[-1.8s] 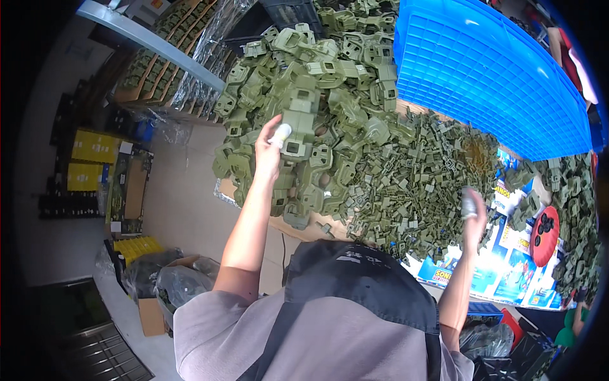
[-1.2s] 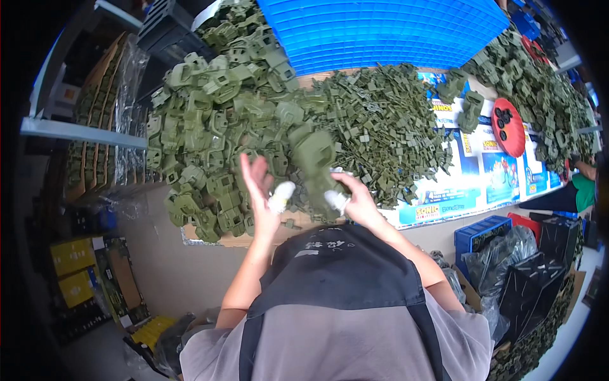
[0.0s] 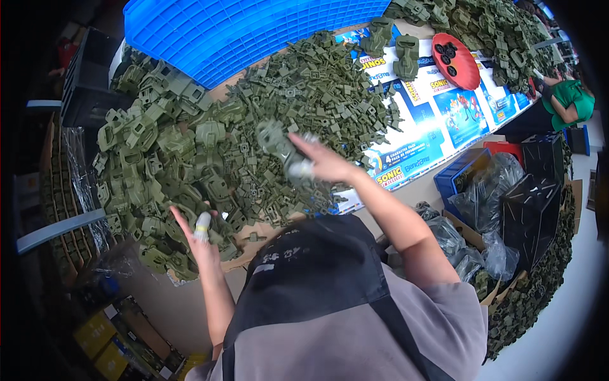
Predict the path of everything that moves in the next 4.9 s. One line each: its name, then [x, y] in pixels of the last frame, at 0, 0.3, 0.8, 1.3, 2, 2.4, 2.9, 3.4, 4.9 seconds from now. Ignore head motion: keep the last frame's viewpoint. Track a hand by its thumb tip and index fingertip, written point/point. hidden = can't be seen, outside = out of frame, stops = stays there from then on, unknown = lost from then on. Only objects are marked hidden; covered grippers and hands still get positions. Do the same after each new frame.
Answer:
green toy vehicle shell: [283, 154] [273, 159] [273, 159] [273, 159] [273, 159] [273, 159] [273, 159] [273, 159] [234, 206]
green toy vehicle chassis: [198, 205] [215, 207] [224, 198] [246, 210] [260, 222] [259, 226] [251, 232] [270, 233] hidden
left hand: [199, 217]/[173, 205] [210, 225]/[194, 209] [214, 217]/[216, 197] [227, 207]/[232, 192] [272, 219]/[266, 188] [273, 231]/[266, 194] [229, 215]/[250, 206] [258, 210]/[268, 201] [238, 202]/[220, 191]
right hand: [293, 172]/[291, 134] [386, 104]/[392, 92] [276, 132]/[271, 110] [367, 142]/[370, 138] [303, 194]/[280, 188] [294, 201]/[277, 192] [347, 123]/[347, 118] [299, 240]/[290, 241] [275, 232]/[260, 200]

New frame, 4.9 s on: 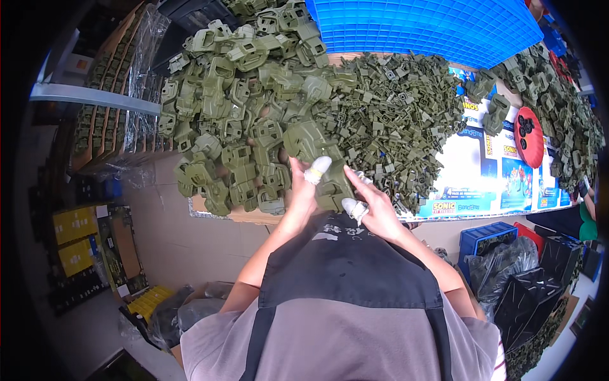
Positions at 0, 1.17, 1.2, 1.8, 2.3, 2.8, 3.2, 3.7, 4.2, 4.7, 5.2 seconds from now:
green toy vehicle shell: [316, 162] [350, 215] [350, 215] [332, 203] [348, 208] [361, 212] [378, 198] [494, 126] [489, 112] stops
green toy vehicle shell: hidden hidden hidden hidden hidden hidden hidden hidden [271, 146] [294, 152] [340, 158]
left hand: [323, 159]/[304, 143] [344, 220]/[356, 191] [343, 220]/[356, 192] [333, 222]/[330, 180] [340, 218]/[339, 180] [339, 216]/[346, 187] [333, 220]/[323, 158] [261, 132]/[250, 110] [286, 170]/[251, 138] [291, 167]/[267, 130] [345, 182]/[310, 137]
right hand: [347, 203]/[348, 168] [366, 216]/[356, 196] [367, 215]/[356, 197] [336, 212]/[332, 175] [349, 209]/[332, 172] [375, 215]/[357, 176] [398, 218]/[406, 178] [495, 142]/[503, 145] [441, 153]/[435, 138] [362, 159]/[354, 133] [355, 194]/[365, 149]

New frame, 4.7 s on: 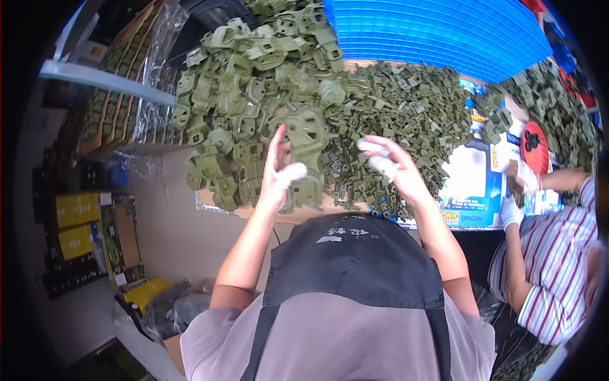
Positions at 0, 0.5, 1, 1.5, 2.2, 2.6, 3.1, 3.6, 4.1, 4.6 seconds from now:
green toy vehicle shell: [306, 152] [350, 161] [359, 131] [353, 131] stops
green toy vehicle chassis: hidden hidden [299, 151] [341, 178] [353, 195] [357, 200] [341, 174] [359, 203] [361, 210] [353, 213]
left hand: [303, 166]/[282, 129] [355, 184]/[323, 138] [297, 163]/[294, 146] [340, 166]/[342, 152] [361, 202]/[373, 176] [365, 209]/[376, 180] [337, 158]/[352, 166] [357, 178]/[369, 182] [370, 187]/[373, 182] [361, 189]/[358, 179]
right hand: [372, 162]/[366, 137] [362, 197]/[375, 154] [369, 161]/[383, 127] [415, 148]/[414, 137] [390, 192]/[386, 180] [390, 197]/[387, 184] [433, 179]/[433, 168] [391, 236]/[379, 224] [386, 238]/[378, 232] [380, 235]/[363, 229]

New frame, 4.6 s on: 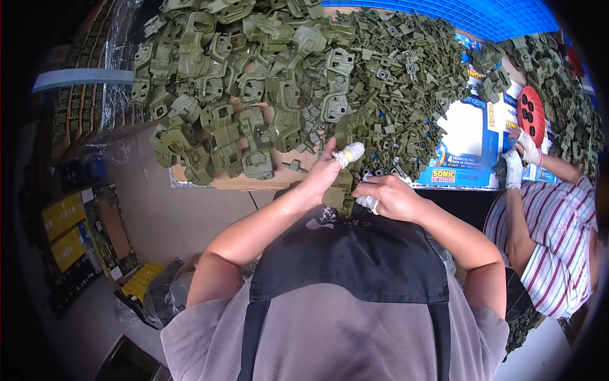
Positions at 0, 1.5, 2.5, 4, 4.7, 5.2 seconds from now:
green toy vehicle shell: [336, 84] [334, 111] [370, 183] [393, 135] [437, 174] [402, 192]
left hand: [351, 146]/[345, 134] [335, 112]/[325, 92] [356, 188]/[379, 158] [390, 137]/[385, 81] [422, 166]/[438, 121] [376, 187]/[392, 141]
right hand: [375, 198]/[355, 192] [375, 150]/[379, 111] [382, 190]/[376, 165] [410, 172]/[419, 146] [433, 167]/[444, 133] [388, 187]/[390, 150]

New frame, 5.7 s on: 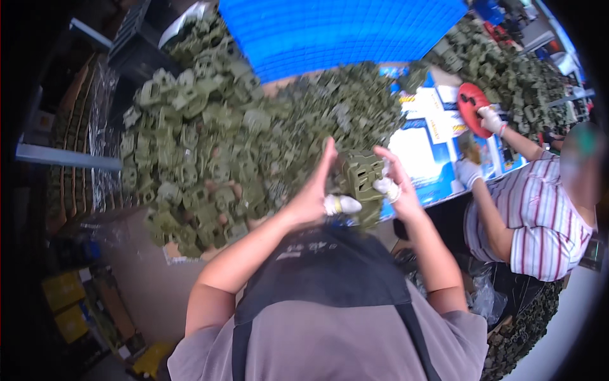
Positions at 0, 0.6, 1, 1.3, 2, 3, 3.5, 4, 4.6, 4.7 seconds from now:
green toy vehicle shell: [362, 186] [426, 130] [418, 136] [418, 150] [352, 218] [425, 127] [429, 94] stops
green toy vehicle shell: hidden hidden hidden hidden hidden hidden hidden [235, 136] [289, 178] [317, 178]
left hand: [355, 204]/[328, 140] [419, 144]/[430, 101] [410, 149]/[427, 109] [413, 167]/[433, 121] [352, 238]/[352, 178] [280, 177]/[251, 138] [234, 139]/[201, 129] [221, 156]/[210, 134] [302, 212]/[270, 174] [297, 217]/[267, 175]
right hand: [373, 183]/[375, 149] [445, 144]/[450, 125] [433, 147]/[443, 127] [449, 151]/[443, 125] [355, 231]/[352, 190] [425, 152]/[431, 145] [430, 129]/[434, 115] [359, 174]/[358, 163] [317, 212]/[322, 171] [327, 214]/[321, 177]

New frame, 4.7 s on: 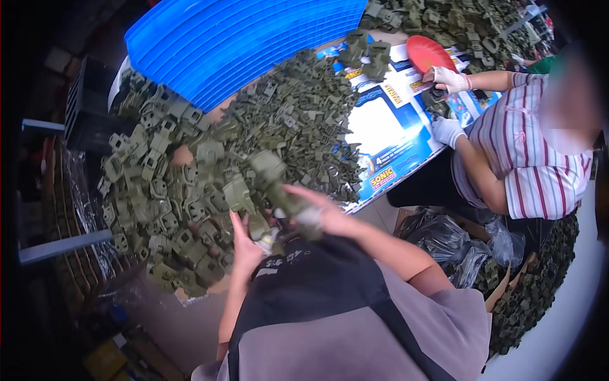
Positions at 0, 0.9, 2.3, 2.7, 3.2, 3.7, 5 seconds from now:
green toy vehicle shell: [282, 189] [231, 190] hidden hidden hidden hidden [242, 176]
green toy vehicle chassis: [245, 208] [261, 202] [283, 212] [268, 202] [277, 222] [285, 234] [237, 213]
left hand: [275, 232]/[234, 201] [260, 194]/[254, 174] [299, 211]/[296, 183] [258, 191]/[264, 182] [263, 206]/[283, 205] [275, 211]/[278, 203] [215, 215]/[231, 192]
right hand: [302, 221]/[285, 186] [318, 150]/[320, 138] [329, 189]/[308, 182] [329, 163]/[319, 147] [333, 192]/[329, 179] [316, 244]/[303, 245] [263, 194]/[259, 163]

